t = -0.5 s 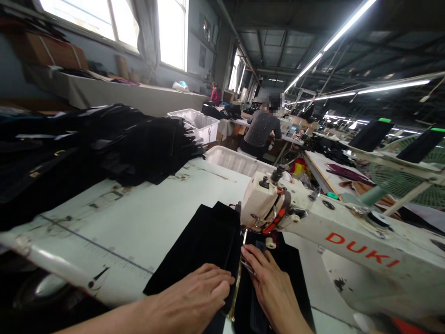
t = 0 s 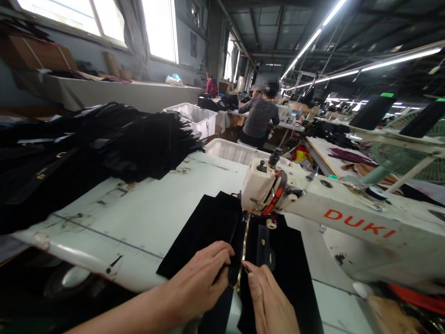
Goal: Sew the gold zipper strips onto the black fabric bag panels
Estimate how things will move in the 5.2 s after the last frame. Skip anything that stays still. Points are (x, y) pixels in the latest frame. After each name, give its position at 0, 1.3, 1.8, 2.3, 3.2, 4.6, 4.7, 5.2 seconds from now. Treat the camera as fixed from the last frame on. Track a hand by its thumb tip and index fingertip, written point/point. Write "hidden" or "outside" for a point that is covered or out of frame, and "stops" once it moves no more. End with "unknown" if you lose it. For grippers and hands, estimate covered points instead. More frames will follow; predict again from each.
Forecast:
small metal thread snips: (246, 269) (239, 270) (257, 269) (255, 258) (244, 260) stops
left hand: (226, 267)/(235, 270) (226, 267)/(236, 269) (229, 269)/(238, 256) (235, 276)/(237, 269) (232, 251)/(237, 257) (234, 251)/(236, 260) (234, 250)/(236, 260) (234, 244)/(235, 253)
right hand: (251, 278)/(242, 261) (248, 275)/(241, 276) (252, 269)/(256, 276) (256, 257)/(252, 266) (251, 263)/(244, 270) (254, 273)/(245, 262) (253, 272)/(245, 263) (257, 271)/(242, 263)

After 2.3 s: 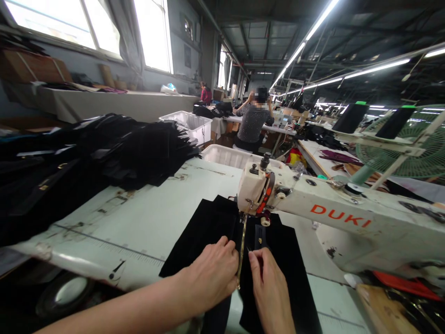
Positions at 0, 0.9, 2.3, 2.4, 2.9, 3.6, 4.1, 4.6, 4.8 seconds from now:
small metal thread snips: (252, 254) (241, 257) (241, 259) (241, 259) (242, 256) (242, 253) (241, 252) (241, 257) (245, 252)
left hand: (233, 274)/(235, 267) (231, 251)/(235, 256) (232, 251)/(234, 259) (232, 250)/(234, 259) (232, 244)/(233, 252) (230, 247)/(234, 255) (231, 249)/(234, 258) (230, 246)/(235, 246) (231, 247)/(234, 252)
right hand: (252, 253)/(249, 263) (248, 259)/(242, 266) (252, 270)/(243, 260) (250, 269)/(243, 262) (254, 267)/(240, 261) (245, 253)/(242, 261) (249, 257)/(240, 255) (245, 254)/(242, 257) (244, 251)/(246, 259)

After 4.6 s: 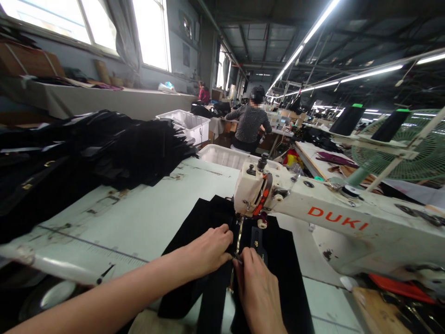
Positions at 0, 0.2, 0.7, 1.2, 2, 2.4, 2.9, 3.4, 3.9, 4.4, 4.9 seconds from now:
small metal thread snips: (238, 260) (243, 255) (239, 252) (239, 253) (243, 260) (241, 249) (238, 247) (239, 250) (239, 242) (236, 240) (243, 240)
black fabric strip: (216, 289) (218, 291) (218, 291) (218, 282) (217, 280) (221, 278) (222, 280) (218, 273) (218, 278) stops
left hand: (227, 249)/(232, 249) (228, 250)/(231, 254) (230, 249)/(231, 258) (225, 239)/(228, 244) (227, 246)/(230, 249) (227, 245)/(230, 250) (228, 245)/(231, 252) (225, 237)/(229, 238) (226, 240)/(230, 244) (227, 237)/(229, 242) (227, 237)/(231, 238)
right hand: (242, 257)/(240, 260) (242, 254)/(243, 262) (244, 255)/(239, 257) (248, 260)/(238, 250) (250, 260)/(238, 242) (242, 248)/(243, 254) (243, 246)/(242, 254) (245, 248)/(240, 250) (242, 241)/(241, 247) (249, 248)/(239, 234) (241, 238)/(242, 242)

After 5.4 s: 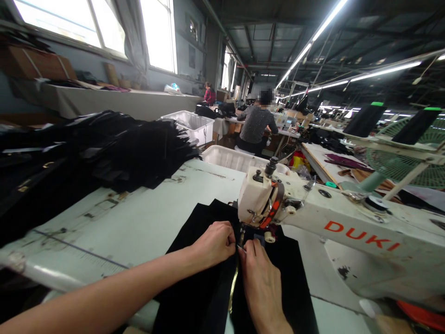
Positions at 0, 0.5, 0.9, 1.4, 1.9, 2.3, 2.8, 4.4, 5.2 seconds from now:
black fabric bag panel with gold zipper: (235, 268) (235, 269) (235, 268) (235, 268) (240, 268) (239, 276) (255, 282) (256, 277) (248, 275)
small metal thread snips: (241, 249) (239, 243) (239, 244) (239, 247) (248, 272) (245, 275) (263, 267) (260, 266) (255, 275)
black fabric strip: (218, 293) (223, 281) (220, 280) (226, 259) (224, 289) (221, 292) (238, 237) hidden hidden
left hand: (228, 246)/(232, 249) (233, 240)/(231, 241) (227, 241)/(230, 242) (235, 232)/(230, 234) (222, 268)/(235, 252) (196, 264)/(191, 255) (230, 263)/(232, 259) unknown
right hand: (245, 249)/(243, 250) (249, 249)/(240, 238) (242, 246)/(241, 246) (246, 250)/(239, 245) (261, 275)/(241, 248) (254, 276)/(234, 255) (248, 254)/(246, 259) (247, 267)/(246, 262) (248, 271)/(242, 275)

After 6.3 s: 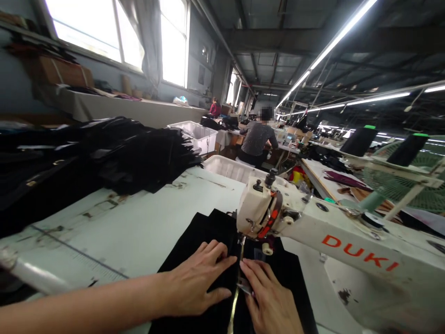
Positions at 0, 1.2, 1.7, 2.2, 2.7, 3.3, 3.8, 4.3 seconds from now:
black fabric bag panel with gold zipper: (236, 274) (237, 262) (237, 261) (235, 266) (233, 276) (232, 285) (229, 293) (229, 297)
small metal thread snips: (245, 287) (243, 278) (244, 277) (245, 286) (246, 277) (255, 278) (247, 306) (247, 282)
left hand: (226, 296)/(239, 262) (221, 288)/(241, 254) (225, 287)/(239, 256) (236, 311)/(234, 265) (238, 290)/(240, 269) (233, 296)/(240, 286) (218, 314)/(238, 310) (236, 305)/(230, 313)
right hand: (256, 293)/(239, 263) (257, 286)/(238, 257) (257, 284)/(239, 258) (261, 288)/(237, 267) (248, 278)/(237, 258) (253, 275)/(245, 264) (251, 307)/(236, 287) (247, 284)/(246, 273)

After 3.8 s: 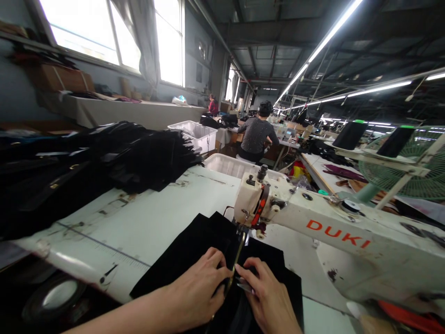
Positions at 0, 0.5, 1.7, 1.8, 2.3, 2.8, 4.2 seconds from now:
black fabric bag panel with gold zipper: (228, 274) (228, 277) (226, 273) (226, 272) (229, 272) (232, 261) (230, 269)
small metal thread snips: (244, 284) (244, 265) (236, 259) (237, 256) (247, 259) (245, 266) (244, 281)
left hand: (219, 288)/(236, 286) (233, 282)/(229, 289) (229, 282)/(232, 283) (229, 282)/(233, 283) (230, 291)/(234, 286) (228, 259)/(239, 244) (206, 295)/(216, 291)
right hand: (247, 285)/(234, 269) (244, 266)/(243, 258) (237, 261)/(237, 260) (237, 259)/(239, 259) (246, 257)/(249, 247) (253, 269)/(237, 247) (248, 280)/(237, 256)

